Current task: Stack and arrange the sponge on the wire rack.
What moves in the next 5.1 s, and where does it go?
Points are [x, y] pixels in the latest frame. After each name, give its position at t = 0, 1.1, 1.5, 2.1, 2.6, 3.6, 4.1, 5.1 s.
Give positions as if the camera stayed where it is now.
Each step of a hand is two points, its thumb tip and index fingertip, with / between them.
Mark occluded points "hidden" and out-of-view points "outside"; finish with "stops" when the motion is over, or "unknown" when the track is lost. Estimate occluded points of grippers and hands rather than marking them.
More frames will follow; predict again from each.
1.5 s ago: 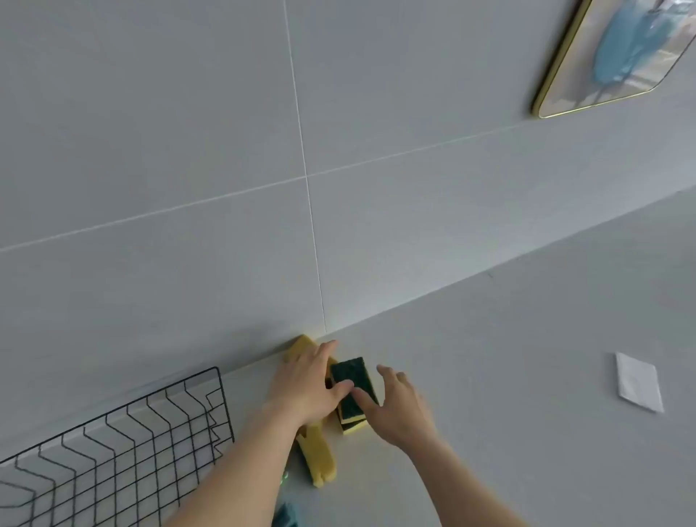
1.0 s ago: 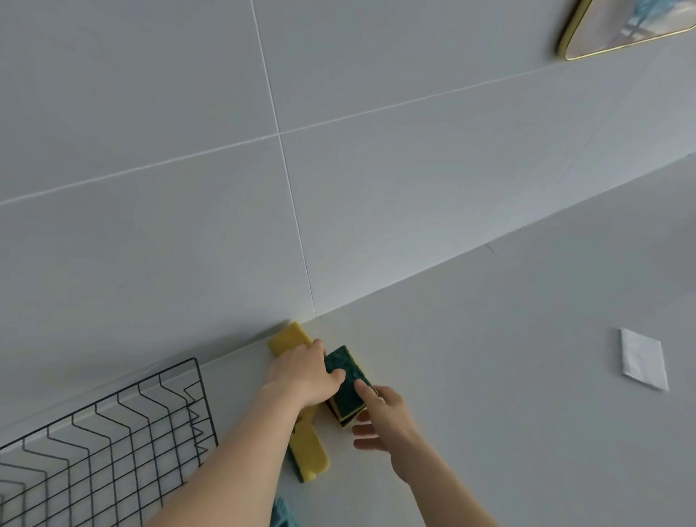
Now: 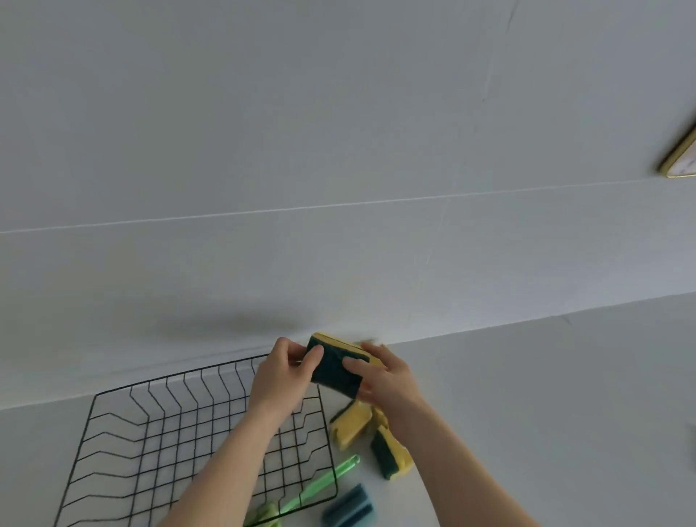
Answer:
yellow sponge with green scouring top: [340, 364] [159, 409] [159, 410] [151, 409] [135, 412] stops
yellow sponge with green scouring top: hidden [160, 431] [159, 432] [145, 436] stops
yellow sponge with green scouring top: [350, 424] [350, 424] [350, 424] [350, 424] [350, 424] [364, 426] [320, 397] [231, 404]
yellow sponge with green scouring top: [390, 453] [390, 453] [390, 453] [390, 453] [390, 453] [397, 447] [356, 420] hidden
left hand: [320, 346]/[307, 355] [132, 412]/[114, 409] [139, 431]/[126, 396] [134, 445]/[127, 396] [203, 421]/[199, 389] [375, 444]/[361, 414] [346, 428]/[328, 395] [202, 441]/[180, 389]
right hand: [344, 365]/[357, 347] [165, 412]/[182, 397] [162, 408]/[181, 399] [153, 405]/[173, 397] [225, 392]/[228, 394] [403, 439]/[420, 421] [347, 398]/[338, 395] [236, 390]/[260, 387]

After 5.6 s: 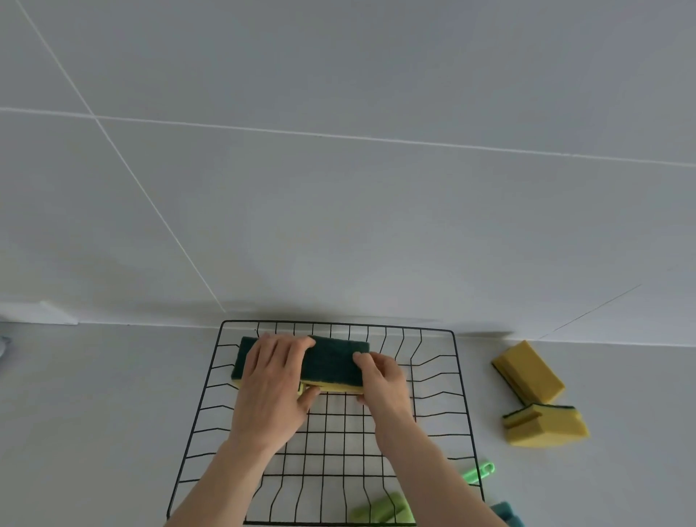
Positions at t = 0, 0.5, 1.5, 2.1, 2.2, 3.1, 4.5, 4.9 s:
yellow sponge with green scouring top: [334, 364] [330, 364] [314, 360] stops
yellow sponge with green scouring top: [545, 426] [545, 426] [545, 426] [545, 426] [544, 423] [506, 397] hidden hidden
yellow sponge with green scouring top: [527, 373] [527, 373] [527, 373] [527, 373] [528, 369] [539, 358] [455, 362] [439, 370]
left hand: [317, 399]/[308, 348] [316, 398]/[306, 353] [418, 393]/[406, 363] [582, 453]/[566, 391] [577, 444]/[561, 382] [496, 412]/[528, 386] [492, 413]/[460, 353] [462, 418]/[436, 347]
right hand: [358, 354]/[364, 353] [350, 355]/[359, 358] [451, 363]/[448, 371] [581, 380]/[583, 376] [570, 379]/[574, 374] [561, 391]/[574, 347] [476, 393]/[485, 363] [458, 365]/[448, 362]

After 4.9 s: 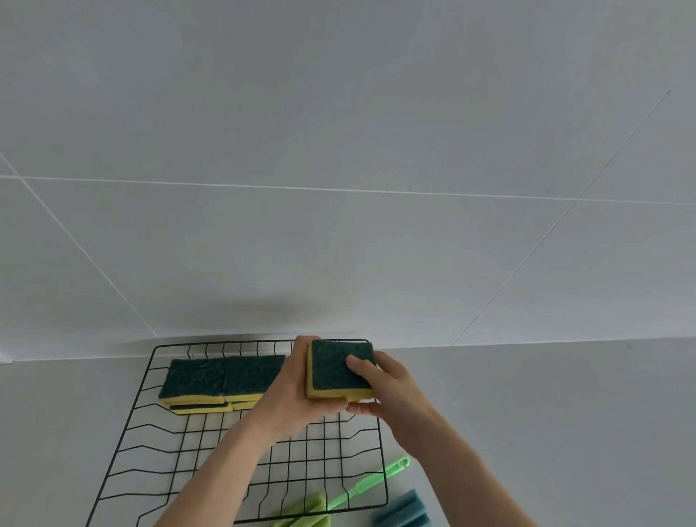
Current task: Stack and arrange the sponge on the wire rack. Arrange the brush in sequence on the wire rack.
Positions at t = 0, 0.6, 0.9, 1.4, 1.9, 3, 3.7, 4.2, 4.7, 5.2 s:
yellow sponge with green scouring top: [340, 369] [320, 373] stops
blue sponge brush: [400, 513] [400, 513] [400, 513] [400, 513] [400, 513] [400, 513] [400, 513] [400, 513] outside [324, 465]
yellow sponge brush with orange handle: hidden hidden hidden hidden hidden hidden outside outside outside [280, 515]
left hand: [350, 405]/[330, 348] [307, 403]/[296, 340] [302, 404]/[297, 353] [301, 402]/[296, 355] [302, 401]/[299, 359] [303, 406]/[299, 359] outside outside outside outside/[269, 482]
right hand: [346, 360]/[345, 361] [322, 362]/[338, 352] [326, 364]/[344, 359] [330, 375]/[336, 364] [320, 385]/[335, 358] [336, 400]/[343, 367] [382, 519]/[383, 522] outside outside [318, 503]/[312, 490]

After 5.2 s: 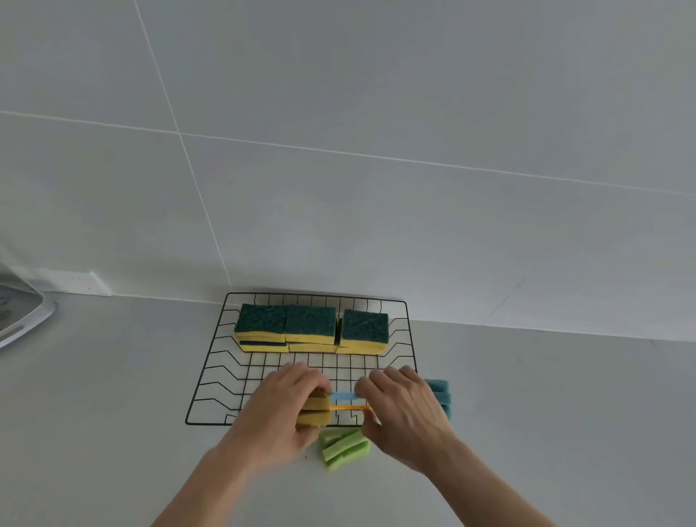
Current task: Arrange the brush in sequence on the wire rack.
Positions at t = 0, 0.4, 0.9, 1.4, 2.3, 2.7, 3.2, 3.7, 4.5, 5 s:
green sponge brush: [361, 441] [361, 441] [361, 441] [361, 441] [361, 441] [373, 438] [389, 481] [342, 388] [309, 366] [308, 366]
blue sponge brush: [368, 397] [325, 380] [315, 382] [314, 385] [318, 381] stops
yellow sponge brush with orange handle: [345, 409] [303, 385] [296, 389] [294, 396] [302, 399] stops
left hand: [325, 430]/[332, 390] [287, 402]/[293, 370] [277, 403]/[287, 367] [292, 392]/[291, 376] [373, 452]/[365, 446] [356, 524]/[356, 451] outside/[359, 490] [301, 407]/[308, 376] [270, 381]/[275, 357] [270, 383]/[279, 361]
right hand: [369, 413]/[365, 403] [321, 384]/[316, 371] [321, 383]/[309, 372] [325, 382]/[314, 373] [434, 384]/[432, 381] [420, 439]/[409, 411] [438, 482]/[435, 474] [389, 398]/[387, 388] [341, 379]/[340, 369] [328, 371]/[334, 370]

